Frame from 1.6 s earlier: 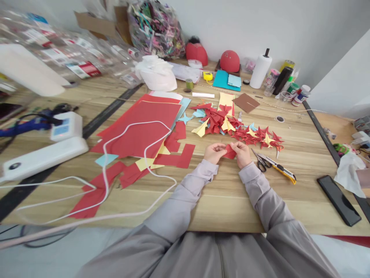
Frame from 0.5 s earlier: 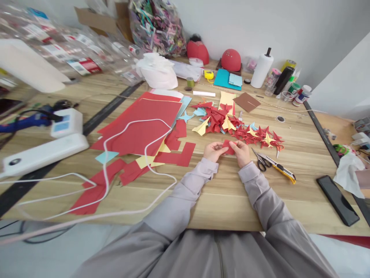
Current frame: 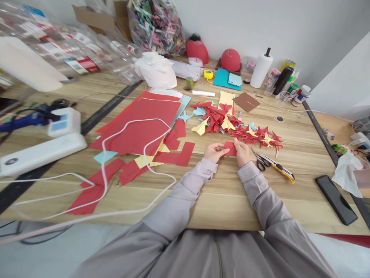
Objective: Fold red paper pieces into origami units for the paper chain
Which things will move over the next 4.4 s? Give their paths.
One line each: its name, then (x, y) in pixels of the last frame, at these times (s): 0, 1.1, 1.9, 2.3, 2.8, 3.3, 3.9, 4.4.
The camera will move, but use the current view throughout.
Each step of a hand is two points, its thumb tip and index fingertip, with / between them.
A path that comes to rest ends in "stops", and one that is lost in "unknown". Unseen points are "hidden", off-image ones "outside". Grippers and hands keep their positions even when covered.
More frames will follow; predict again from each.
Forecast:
left hand: (231, 149)/(227, 147) (228, 149)/(227, 144) (229, 150)/(227, 144) (230, 151)/(228, 143) (229, 147)/(226, 139) (225, 144)/(223, 142) stops
right hand: (236, 139)/(234, 149) (232, 142)/(232, 145) (228, 144)/(231, 150) (235, 140)/(233, 147) (230, 144)/(230, 147) (228, 145)/(229, 143) stops

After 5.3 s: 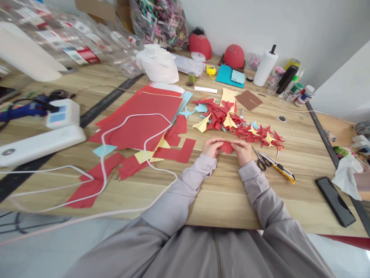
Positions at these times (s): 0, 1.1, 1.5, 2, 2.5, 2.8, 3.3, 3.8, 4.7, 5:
right hand: (231, 144)/(231, 141) (231, 143)/(231, 145) (229, 144)/(229, 146) (229, 144)/(228, 146) (229, 144)/(229, 146) (229, 145)/(230, 147) (231, 145)/(234, 148) (233, 145)/(235, 148) (231, 147)/(231, 148) (232, 146)/(230, 147)

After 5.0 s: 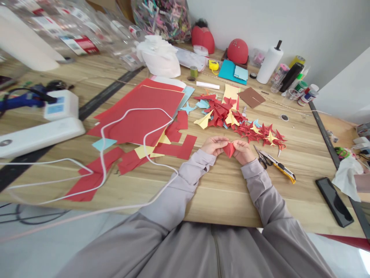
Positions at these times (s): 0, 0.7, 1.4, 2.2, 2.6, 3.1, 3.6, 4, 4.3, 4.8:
small folded red paper piece: (230, 149) (229, 147) (228, 148) (230, 145) (228, 144) (228, 146) (229, 147) (230, 146) (230, 142) (226, 141)
right hand: (234, 144)/(232, 145) (233, 142)/(234, 144) (232, 142)/(234, 146) (233, 142)/(234, 143) (228, 147)/(231, 144) (230, 143)/(231, 144) (233, 142)/(233, 143) (235, 140)/(235, 144) (237, 138)/(238, 142) (237, 137)/(231, 141)

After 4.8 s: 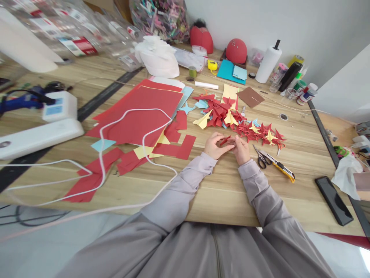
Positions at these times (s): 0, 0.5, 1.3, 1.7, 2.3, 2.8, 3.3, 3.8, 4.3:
left hand: (233, 145)/(229, 138) (227, 139)/(226, 136) (224, 140)/(227, 137) (222, 135)/(222, 130) (226, 139)/(222, 137) (225, 139)/(222, 136) (226, 139)/(223, 137) (229, 143)/(225, 140) (228, 144)/(225, 141)
right hand: (236, 137)/(230, 141) (230, 140)/(232, 140) (232, 144)/(232, 136) (230, 144)/(230, 137) (228, 145)/(228, 140) (227, 145)/(227, 140) (230, 141)/(230, 140) (232, 139)/(235, 140) (232, 139)/(235, 141)

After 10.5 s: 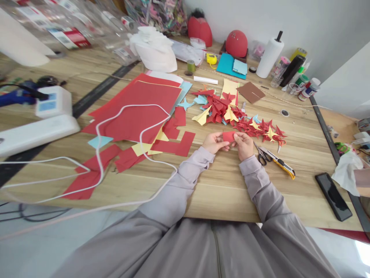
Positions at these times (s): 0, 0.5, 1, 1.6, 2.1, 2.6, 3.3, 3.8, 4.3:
left hand: (232, 144)/(230, 136) (232, 143)/(229, 136) (232, 144)/(230, 135) (232, 143)/(228, 134) (232, 143)/(229, 135) (230, 142)/(226, 133) (228, 136)/(224, 132) (226, 134)/(223, 131) (224, 133)/(221, 130)
right hand: (234, 135)/(234, 134) (230, 139)/(232, 135) (234, 136)/(233, 136) (229, 140)/(231, 137) (234, 135)/(233, 135) (231, 137)/(232, 140) (229, 138)/(230, 138) (227, 141)/(229, 142) (227, 139)/(229, 141)

